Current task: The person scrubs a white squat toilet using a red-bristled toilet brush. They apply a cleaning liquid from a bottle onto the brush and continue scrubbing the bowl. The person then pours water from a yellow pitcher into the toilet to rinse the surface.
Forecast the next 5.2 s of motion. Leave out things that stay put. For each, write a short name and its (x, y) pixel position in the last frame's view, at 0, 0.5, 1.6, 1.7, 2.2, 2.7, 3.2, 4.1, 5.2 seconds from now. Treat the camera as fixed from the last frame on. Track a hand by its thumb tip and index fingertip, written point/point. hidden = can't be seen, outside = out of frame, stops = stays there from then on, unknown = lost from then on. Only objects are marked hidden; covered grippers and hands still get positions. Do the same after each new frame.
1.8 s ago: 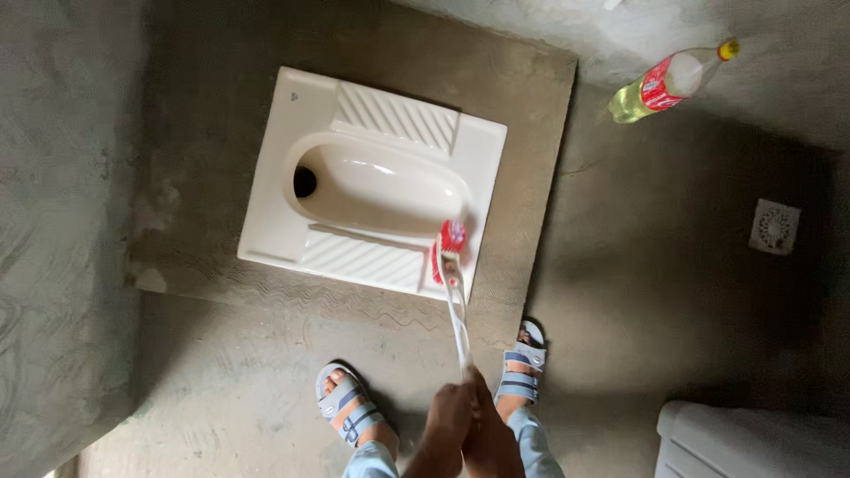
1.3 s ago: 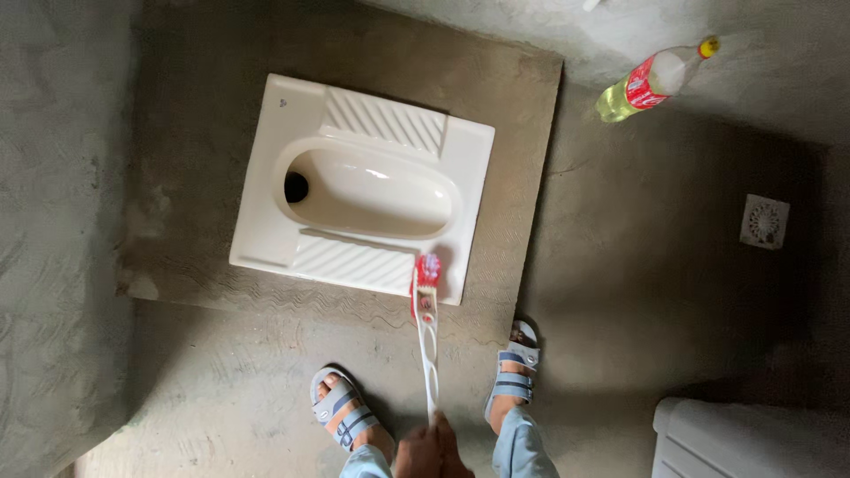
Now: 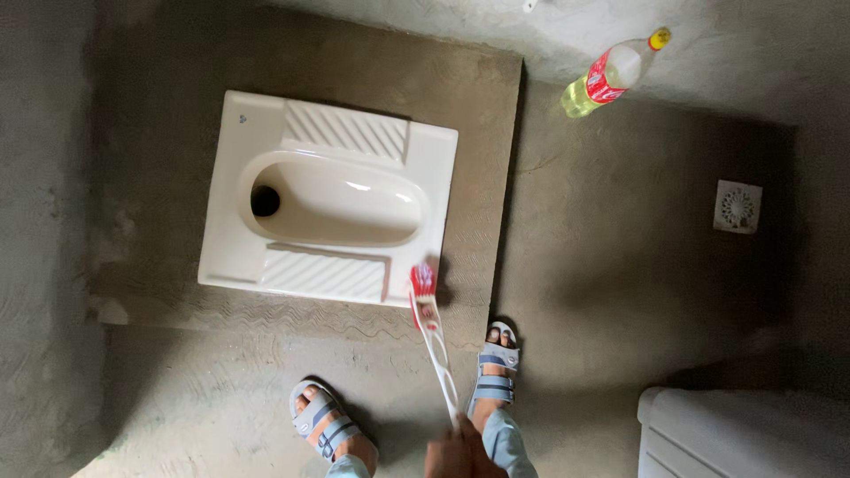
white toilet brush with red bristles: (436, 345) (423, 307) (327, 290) (331, 289) (364, 279) (333, 267) (333, 252) (383, 202) (308, 178)
left hand: (470, 426)/(462, 412) (439, 387)/(445, 398) (341, 364)/(353, 376) (341, 363)/(354, 374) (377, 347)/(388, 355) (334, 296)/(343, 310) (310, 279)/(324, 293) (375, 272)/(388, 288) (288, 271)/(316, 270)
right hand: (434, 421)/(433, 392) (419, 410)/(422, 380) (321, 389)/(341, 351) (333, 383)/(344, 350) (366, 360)/(376, 333) (331, 308)/(319, 308) (339, 279)/(326, 286) (379, 269)/(397, 252) (296, 266)/(320, 237)

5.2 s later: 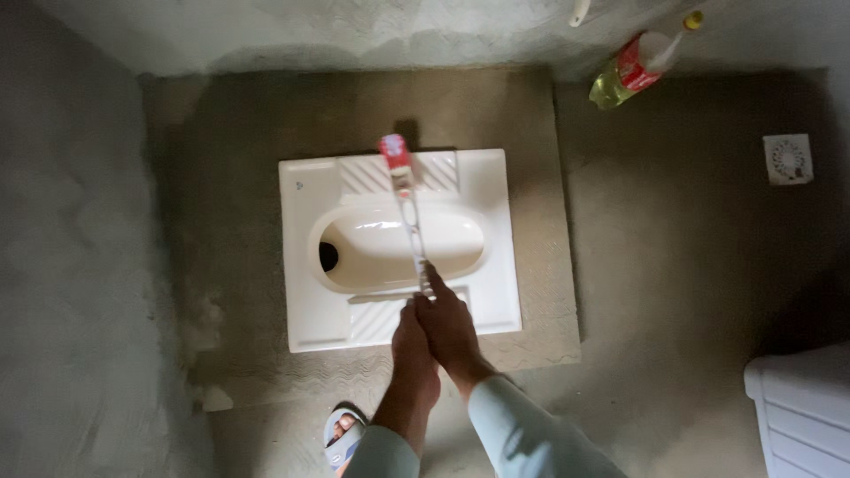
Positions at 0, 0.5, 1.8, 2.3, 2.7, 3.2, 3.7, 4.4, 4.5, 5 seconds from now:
white toilet brush with red bristles: (409, 215) (416, 225) (340, 369) (397, 377) (495, 338) (555, 359) (610, 401) (624, 404) (623, 405) (654, 359)
yellow plastic pitcher: hidden hidden hidden hidden hidden hidden outside outside outside (758, 325)
left hand: (408, 305)/(428, 300) (418, 301)/(438, 303) (403, 424)/(432, 412) (455, 423)/(480, 413) (526, 399)/(553, 408) (565, 400)/(577, 423) (645, 474)/(647, 472) (653, 477)/(649, 471) (653, 477)/(649, 469) (656, 392)/(659, 398)
right hand: (420, 297)/(430, 267) (429, 300)/(437, 271) (398, 435)/(384, 399) (483, 427)/(466, 421) (550, 400)/(537, 383) (604, 447)/(571, 452) outside outside outside (718, 395)/(729, 350)

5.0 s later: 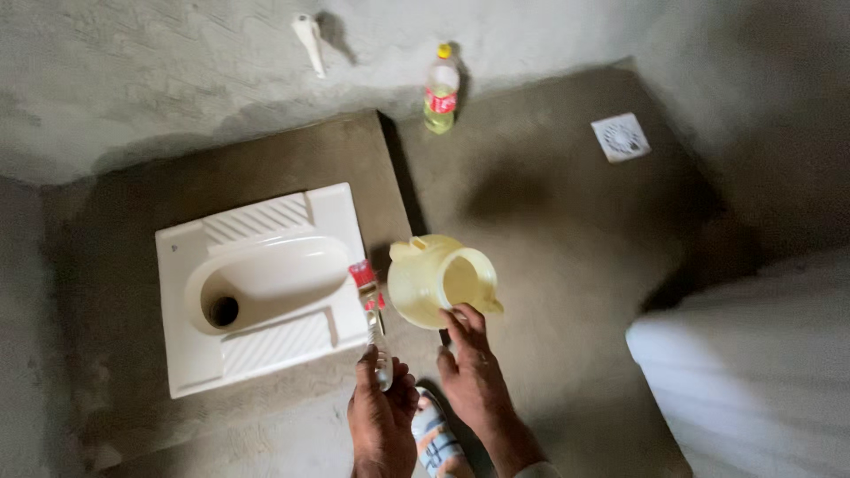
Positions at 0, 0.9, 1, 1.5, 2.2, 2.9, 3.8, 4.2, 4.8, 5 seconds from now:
white toilet brush with red bristles: (376, 327) (322, 218) (309, 217) (291, 150) (304, 153) (314, 168) (317, 169) (349, 176) (357, 216) (371, 210)
yellow plastic pitcher: (440, 281) (362, 137) (345, 123) (344, 110) stops
white plastic tap handle: (305, 27) (305, 27) (305, 27) (305, 27) (328, 7) (326, 10) (329, 8) stops
left hand: (369, 353)/(390, 362) (352, 245)/(372, 254) (346, 233)/(364, 241) (327, 158)/(347, 168) (347, 156)/(365, 166) (360, 168)/(377, 176) (364, 170)/(380, 179) (396, 187)/(412, 190) (434, 232)/(439, 236) (441, 231)/(443, 237)
right hand: (440, 353)/(443, 310) (363, 168)/(358, 140) (354, 151)/(345, 124) (341, 32)/(346, 35) (302, 25)/(314, 7) (322, 17)/(303, 22) (311, 15)/(307, 6) (348, 152)/(355, 146) (396, 228)/(387, 214) (397, 225)/(388, 211)

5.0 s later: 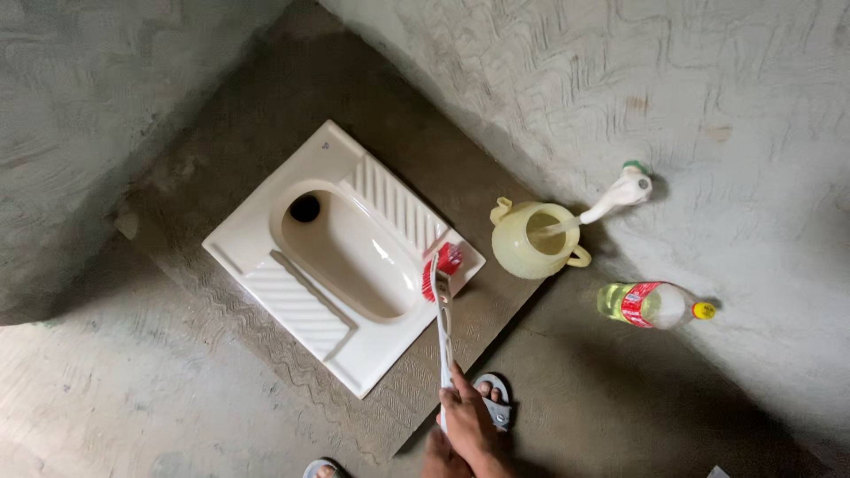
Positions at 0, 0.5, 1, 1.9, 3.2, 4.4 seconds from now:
white toilet brush with red bristles: (445, 329) (451, 307) (439, 292) (380, 215) (326, 183) (263, 268)
left hand: (467, 421)/(463, 415) (452, 415)/(446, 413) (416, 397)/(414, 388) (376, 325)/(387, 325) (323, 286)/(352, 285) (274, 364)/(312, 356)
right hand: (442, 390)/(452, 360) (451, 357)/(463, 330) (426, 335)/(443, 313) (392, 262)/(397, 234) (346, 228)/(350, 205) (302, 306)/(313, 287)

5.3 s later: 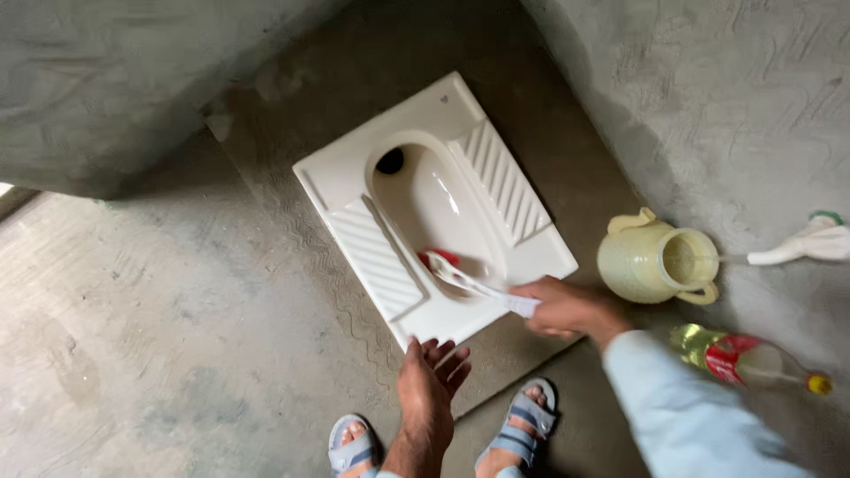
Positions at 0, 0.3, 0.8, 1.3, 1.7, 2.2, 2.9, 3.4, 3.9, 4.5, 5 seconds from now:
white toilet brush with red bristles: (478, 285) (484, 283) (508, 305) (501, 301) (502, 264) (509, 308) (490, 323) (489, 307) (472, 260) (463, 244) (470, 294)
left hand: (407, 345)/(436, 346) (418, 339)/(448, 340) (427, 367)/(455, 367) (429, 382)/(456, 382) (432, 392)/(458, 390) (435, 396)/(462, 395) (511, 379)/(485, 378) (490, 349)/(468, 336) (470, 337)/(459, 319) (443, 300)/(440, 288) (441, 341)/(439, 338)
right hand: (536, 328)/(510, 293) (540, 316)/(509, 284) (571, 334)/(536, 312) (546, 328)/(547, 309) (538, 316)/(546, 313) (556, 331)/(551, 318) (507, 355)/(482, 361) (486, 324)/(470, 335) (465, 306)/(459, 318) (448, 273)/(439, 282) (450, 326)/(437, 329)

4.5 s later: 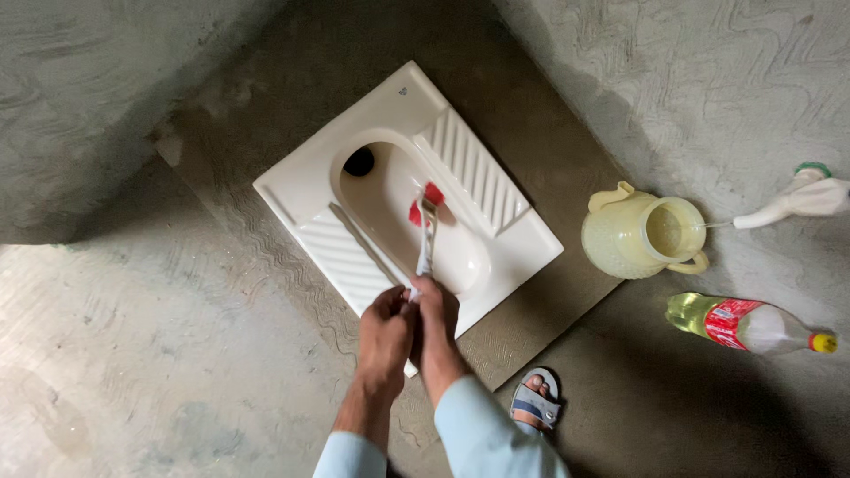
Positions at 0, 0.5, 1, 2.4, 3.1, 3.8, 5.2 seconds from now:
white toilet brush with red bristles: (428, 240) (444, 291) (417, 230) (503, 301) (549, 290) (561, 293) (564, 296)
white plastic tap handle: (829, 197) (829, 197) (829, 197) (829, 197) outside (834, 205) (804, 201)
left hand: (411, 303)/(410, 290) (415, 346)/(417, 340) (405, 299)/(412, 290) (533, 327)/(542, 342) (590, 311)/(593, 332) (602, 315)/(600, 333) (588, 327)/(598, 347)
right hand: (416, 273)/(409, 283) (426, 327)/(415, 331) (408, 276)/(405, 289) (693, 295)/(699, 277) (838, 171)/(841, 223) (834, 188)/(833, 208) (709, 255)/(707, 255)

